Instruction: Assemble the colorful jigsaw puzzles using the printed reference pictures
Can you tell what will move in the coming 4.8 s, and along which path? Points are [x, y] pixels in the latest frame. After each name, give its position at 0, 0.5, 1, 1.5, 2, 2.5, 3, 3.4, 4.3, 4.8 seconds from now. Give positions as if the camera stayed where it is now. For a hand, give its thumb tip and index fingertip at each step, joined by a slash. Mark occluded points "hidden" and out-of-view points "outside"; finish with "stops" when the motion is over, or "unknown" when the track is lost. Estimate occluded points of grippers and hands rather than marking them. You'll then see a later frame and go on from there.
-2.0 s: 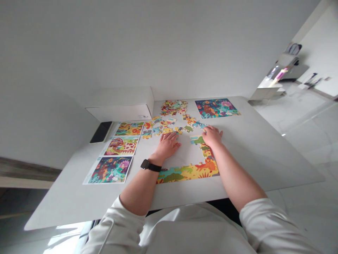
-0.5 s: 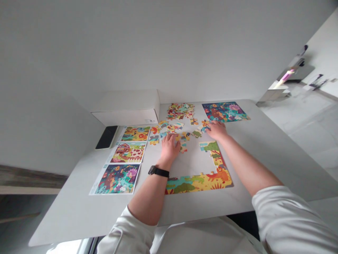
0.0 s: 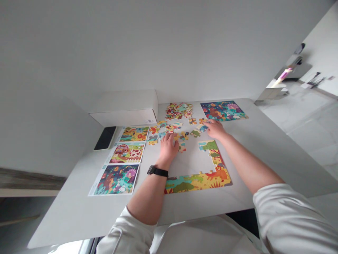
blue and cream puzzle piece: [203, 128] [203, 128] [203, 128] [203, 128] [203, 128] [202, 129] [203, 129] [200, 133] [192, 139] [193, 140]
left hand: [175, 141]/[177, 135] [176, 141]/[178, 134] [176, 141]/[178, 134] [175, 141]/[178, 134] [176, 141]/[178, 134] [175, 141]/[177, 133] [176, 141]/[178, 133] [184, 142]/[184, 134] [185, 141]/[184, 137] [191, 147]/[191, 140]
right hand: [207, 130]/[202, 124] [193, 136]/[193, 131] [209, 126]/[205, 124] [209, 128]/[205, 124] [204, 133]/[202, 125] [203, 133]/[199, 125] [205, 131]/[202, 124] [202, 134]/[203, 128] [197, 140]/[199, 142] [197, 138]/[198, 142]

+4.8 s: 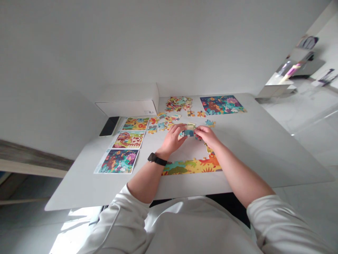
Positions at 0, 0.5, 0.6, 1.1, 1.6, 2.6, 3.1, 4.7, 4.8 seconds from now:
blue and cream puzzle piece: [190, 131] [193, 135] [193, 135] [195, 137] [194, 136] [190, 138] stops
left hand: [186, 136]/[187, 130] [187, 138]/[188, 135] [187, 139]/[189, 136] [189, 140]/[191, 137] [188, 140]/[191, 138] [178, 138]/[180, 133] [180, 140]/[180, 133] [163, 123]/[165, 120] [163, 123]/[164, 120]
right hand: [193, 128]/[195, 133] [202, 128]/[200, 130] [201, 130]/[199, 131] [199, 132]/[197, 134] [198, 134]/[195, 135] [197, 137]/[194, 138] [197, 137]/[195, 137] [185, 119]/[184, 118] [183, 119]/[183, 117]

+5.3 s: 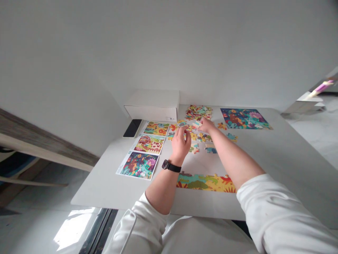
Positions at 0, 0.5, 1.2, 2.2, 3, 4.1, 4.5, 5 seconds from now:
teal and red puzzle piece: [197, 126] [216, 136] [209, 142] [209, 142] [207, 144] [199, 147] stops
right hand: [198, 129]/[199, 125] [217, 134]/[218, 130] [213, 143]/[212, 139] [210, 144]/[210, 143] [213, 146]/[210, 144] [206, 152]/[201, 150] stops

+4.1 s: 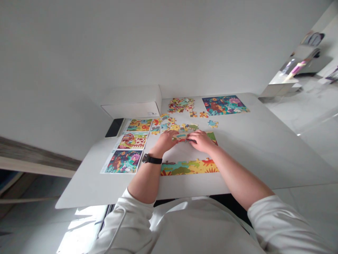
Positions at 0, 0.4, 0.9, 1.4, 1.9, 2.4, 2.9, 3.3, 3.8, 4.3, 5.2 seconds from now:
partly assembled jungle puzzle: [204, 167] [204, 167] [204, 167] [204, 167] [204, 167] [209, 165] [211, 164] [218, 162] stops
blue and cream puzzle piece: [193, 138] [193, 138] [193, 138] [193, 138] [193, 138] [193, 138] [196, 137] [204, 134] [204, 134] hidden hidden
teal and red puzzle piece: [181, 138] [181, 138] [181, 137] [181, 137] [182, 138] [182, 138] [184, 137] [192, 136] stops
left hand: [177, 141]/[180, 134] [177, 140]/[180, 137] [178, 142]/[180, 139] [177, 142]/[181, 139] [178, 142]/[181, 139] [176, 163]/[180, 140] unknown
right hand: [189, 142]/[185, 140] [189, 142]/[185, 141] [190, 143]/[185, 141] [191, 145]/[186, 142] [190, 145]/[185, 141] [212, 153]/[205, 137] [217, 162]/[209, 141] [226, 159]/[216, 139] [214, 134]/[210, 128] [201, 136]/[195, 134] [197, 139]/[194, 136]

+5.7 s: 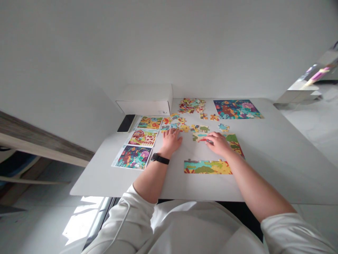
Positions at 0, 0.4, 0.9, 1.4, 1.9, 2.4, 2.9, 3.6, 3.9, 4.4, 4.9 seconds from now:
green and cream puzzle piece: [204, 129] [204, 129] [204, 129] [204, 129] [204, 129] [204, 129] [204, 129] [204, 128] [205, 125] [194, 134] [192, 135]
left hand: [181, 137]/[180, 131] [188, 141]/[189, 133] [188, 142]/[189, 134] [185, 139]/[185, 131] [183, 137]/[180, 129] [183, 138]/[179, 130] [184, 139]/[189, 136] [185, 140]/[194, 139] [187, 142]/[196, 141] [190, 140]/[192, 133] [188, 140]/[188, 135]
right hand: [207, 142]/[203, 139] [206, 142]/[203, 139] [206, 142]/[202, 139] [206, 142]/[202, 139] [207, 142]/[202, 139] [206, 142]/[202, 139] [207, 140]/[203, 136] [205, 131]/[206, 128] [207, 127]/[207, 124] [198, 133]/[197, 132] [199, 137]/[195, 135]

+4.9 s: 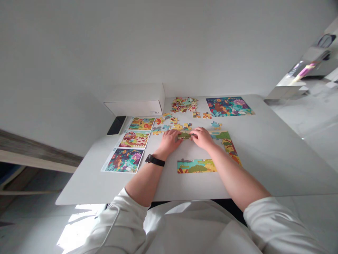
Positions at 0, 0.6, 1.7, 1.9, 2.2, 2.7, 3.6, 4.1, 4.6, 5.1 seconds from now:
yellow and orange puzzle piece: [197, 115] [197, 115] [197, 115] [197, 115] [197, 115] [197, 115] [197, 115] [196, 115] [197, 116] [189, 132]
left hand: [181, 140]/[181, 135] [181, 139]/[182, 134] [177, 137]/[178, 131] [178, 137]/[178, 131] [183, 140]/[188, 135] [186, 145]/[188, 145] [179, 134]/[181, 135] [176, 132]/[178, 133] [178, 132]/[179, 135] [185, 135]/[183, 132]
right hand: [192, 136]/[188, 135] [190, 138]/[186, 137] [190, 138]/[186, 136] [190, 138]/[187, 136] [191, 139]/[186, 137] [221, 114]/[219, 109] [213, 130]/[210, 127] [202, 117]/[198, 113] [200, 118]/[199, 114] [192, 136]/[193, 132]

